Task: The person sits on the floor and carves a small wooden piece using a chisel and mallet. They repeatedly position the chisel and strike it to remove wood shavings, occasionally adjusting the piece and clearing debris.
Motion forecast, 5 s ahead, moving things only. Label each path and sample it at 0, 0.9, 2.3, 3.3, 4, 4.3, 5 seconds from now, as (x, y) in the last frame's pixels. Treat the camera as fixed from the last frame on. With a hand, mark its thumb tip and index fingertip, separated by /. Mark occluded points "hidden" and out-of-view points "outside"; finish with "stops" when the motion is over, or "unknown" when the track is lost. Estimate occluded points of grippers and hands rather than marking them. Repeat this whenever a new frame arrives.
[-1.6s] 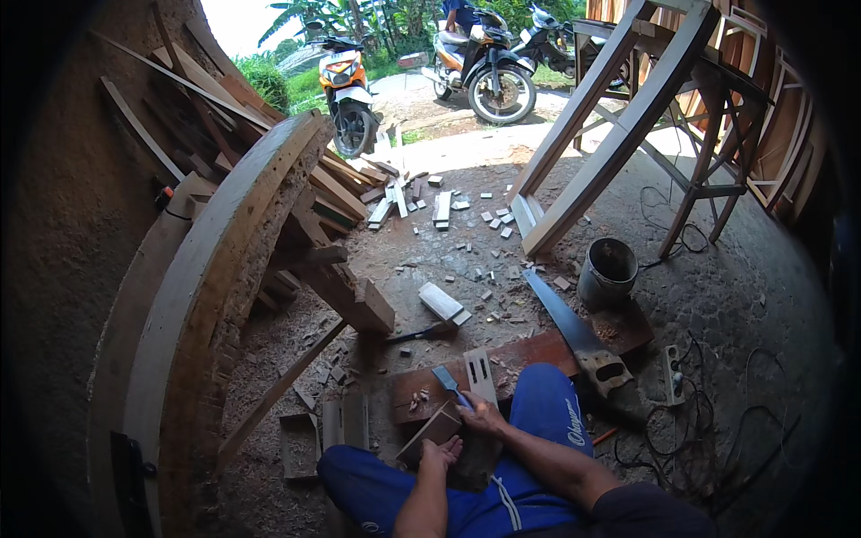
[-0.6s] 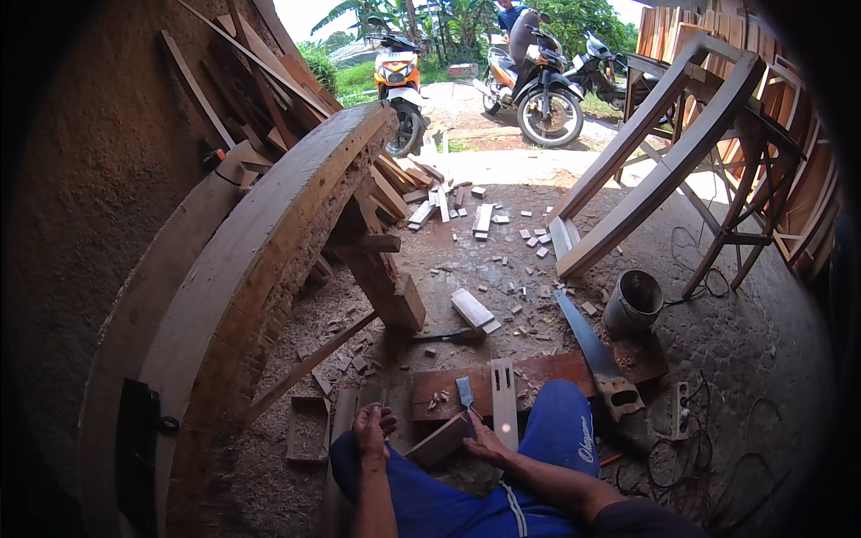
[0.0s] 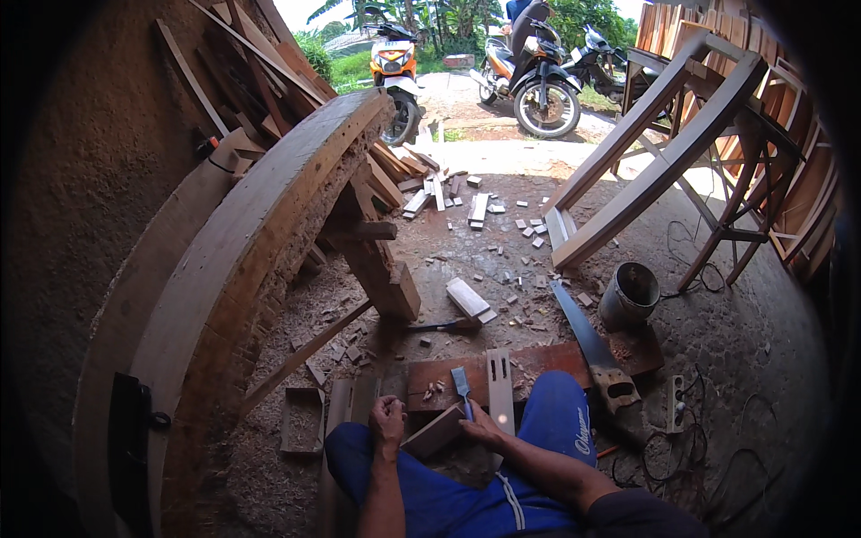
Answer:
blue-handled chisel: (463, 391) (482, 367) (472, 407) (470, 420) stops
left hand: (396, 400)/(396, 398) (456, 443)/(425, 410) (453, 440)/(430, 426) (457, 441)/(426, 422) (452, 441)/(425, 422) stops
right hand: (458, 425)/(467, 395) (482, 396)/(486, 381) (492, 433)/(488, 415) (490, 439)/(485, 427) (489, 438)/(485, 426) (489, 437)/(485, 427) (486, 431)/(481, 421)

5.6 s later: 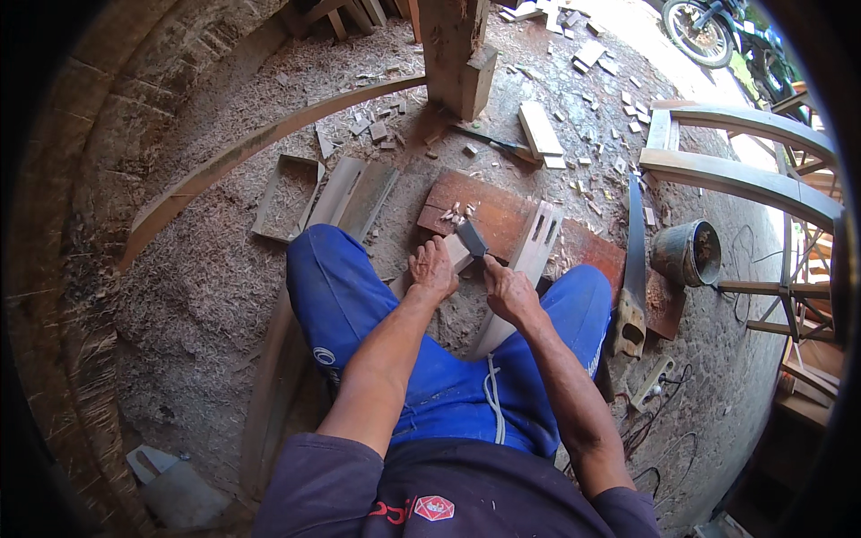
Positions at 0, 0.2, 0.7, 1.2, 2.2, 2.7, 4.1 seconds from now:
blue-handled chisel: (480, 250) (487, 254) (526, 237) (510, 239) (488, 269) (491, 263) (490, 231)
left hand: (452, 280)/(440, 246) (449, 272)/(436, 239) (459, 276)/(446, 269) (448, 269)/(410, 232) (454, 269)/(434, 241) stops
right hand: (488, 275)/(486, 260) (498, 284)/(496, 268) (529, 268)/(531, 250) (510, 276)/(521, 251) (497, 310)/(499, 287) (504, 296)/(503, 277) (496, 257)/(498, 246)

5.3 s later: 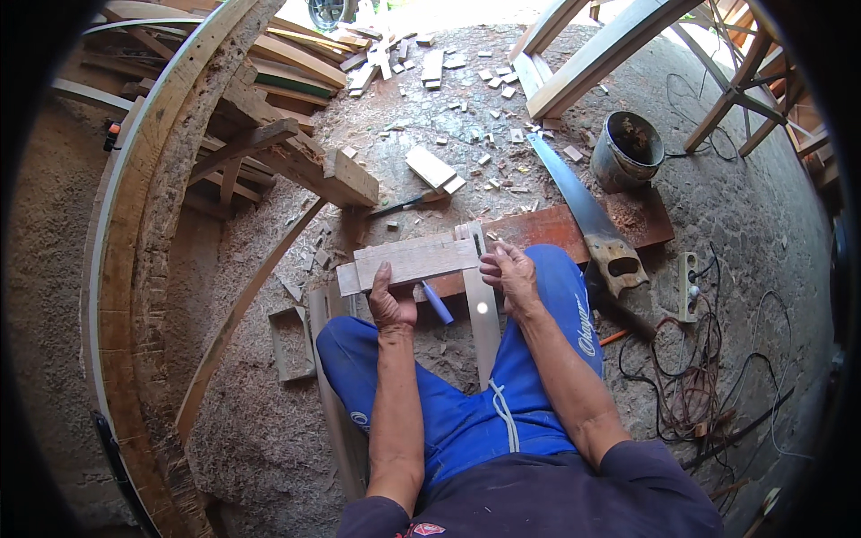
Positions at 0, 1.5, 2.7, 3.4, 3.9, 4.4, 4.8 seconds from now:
short wooden piece with tenons: (408, 261) (427, 239) (467, 218) (468, 234) (454, 237) (464, 224) (455, 219)
hatchet with wooden handle: (619, 311) (619, 311) (571, 240) (489, 207) (473, 209) (539, 250) (535, 248)
left hand: (385, 265)/(383, 249) (426, 240)/(417, 230) (490, 224)/(469, 201) (490, 234)/(479, 220) (476, 232)/(468, 217) (480, 228)/(459, 198) (472, 216)/(454, 187)
right hand: (495, 249)/(491, 244) (609, 321)/(610, 302) (572, 291)/(581, 256) (526, 239)/(520, 217) (505, 254)/(504, 218) (527, 247)/(528, 242) (528, 244)/(525, 240)

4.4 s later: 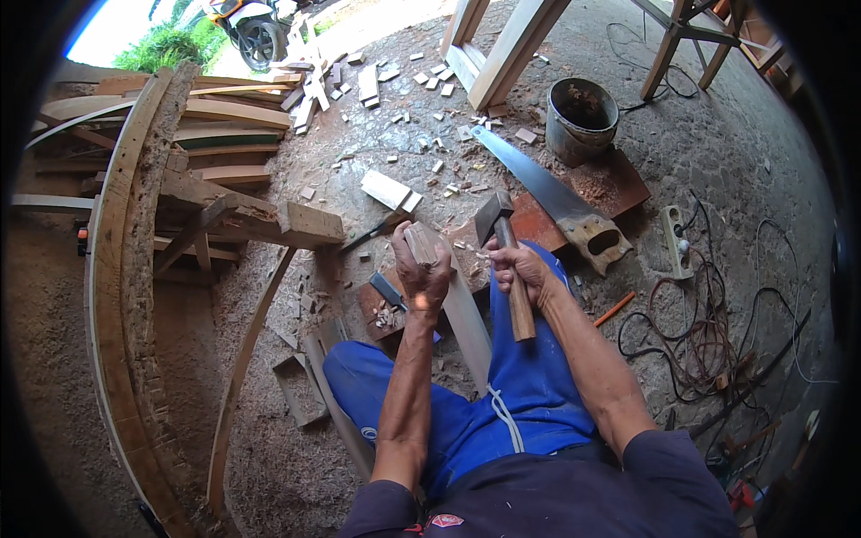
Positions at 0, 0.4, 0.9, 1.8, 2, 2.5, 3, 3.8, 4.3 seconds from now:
short wooden piece with tenons: (422, 247) (412, 246) (481, 255) (487, 245) (477, 250) (401, 286) (403, 245) (411, 246) (416, 248)
hatchet with wooden handle: (507, 250) (502, 248) (533, 315) (564, 232) (536, 223) (520, 246) (455, 238) (376, 214) (370, 228)
left hand: (439, 247)/(410, 223) (428, 238)/(403, 213) (480, 218)/(447, 172) (494, 269)/(461, 247) (495, 261)/(458, 213) (422, 284)/(400, 265) (429, 253)/(401, 234) (439, 253)/(417, 233) (444, 261)/(423, 243)
right hand: (492, 252)/(493, 246) (493, 249)/(489, 244) (500, 253)/(497, 247) (540, 242)/(552, 222) (510, 249)/(521, 227) (494, 264)/(503, 248) (456, 271)/(454, 230) (424, 247)/(405, 225) (423, 247)/(401, 228)

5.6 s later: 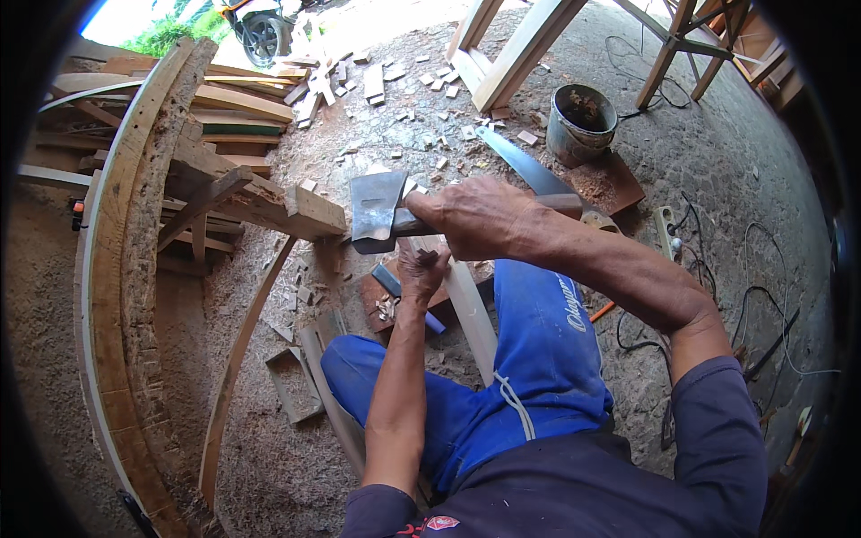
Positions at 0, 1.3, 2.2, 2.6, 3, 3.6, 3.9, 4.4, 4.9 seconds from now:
short wooden piece with tenons: (425, 247) (457, 256) (469, 299) (491, 319) (489, 313) (437, 272) (433, 289) (439, 298) (453, 268)
hatchet with wooden handle: (408, 218) (455, 186) (472, 192) stops
long curved wooden rail with mortise slots: (474, 316) (474, 316) (474, 316) (474, 316) (474, 316) (469, 320) (479, 333) (482, 343) (498, 383)
left hand: (448, 247)/(428, 229) (492, 296)/(460, 289) (501, 320)/(472, 303) (505, 330)/(473, 317) (502, 323)/(466, 311) (501, 343)/(460, 346) (514, 379)/(482, 405) (513, 380)/(483, 402) (512, 464)/(523, 485)
right hand: (454, 225)/(440, 208) (478, 177)/(466, 174) (471, 210)/(473, 193) (486, 243)/(478, 226) (486, 244)/(482, 230) (473, 238)/(477, 230) (473, 241)/(476, 232) (474, 241)/(474, 232) (476, 233)/(479, 225)

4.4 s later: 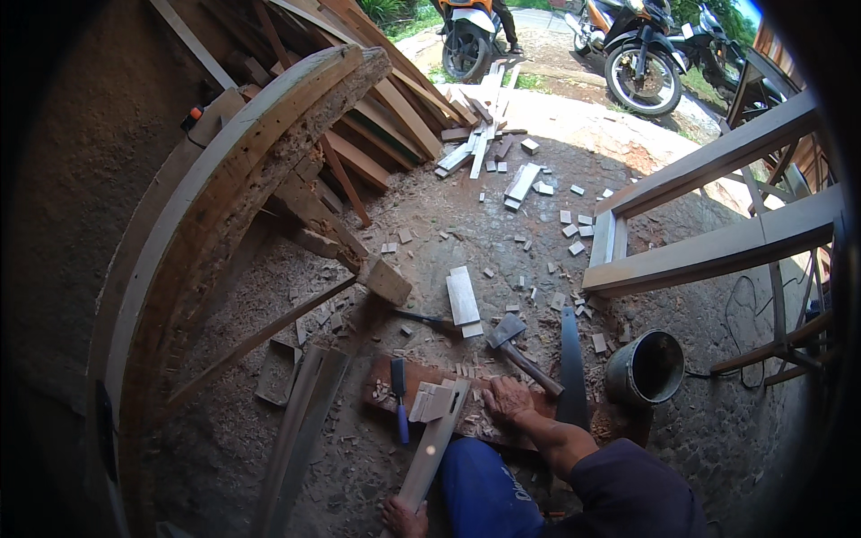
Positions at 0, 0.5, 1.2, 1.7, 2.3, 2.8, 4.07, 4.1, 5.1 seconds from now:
short wooden piece with tenons: (432, 402) (463, 386) (513, 399) hidden hidden hidden hidden hidden hidden
long curved wooden rail with mortise slots: (422, 471) (414, 495) (374, 515) (336, 529) outside (366, 435) (384, 462) (384, 460) (396, 460)
left hand: (428, 499)/(395, 494) outside outside unknown

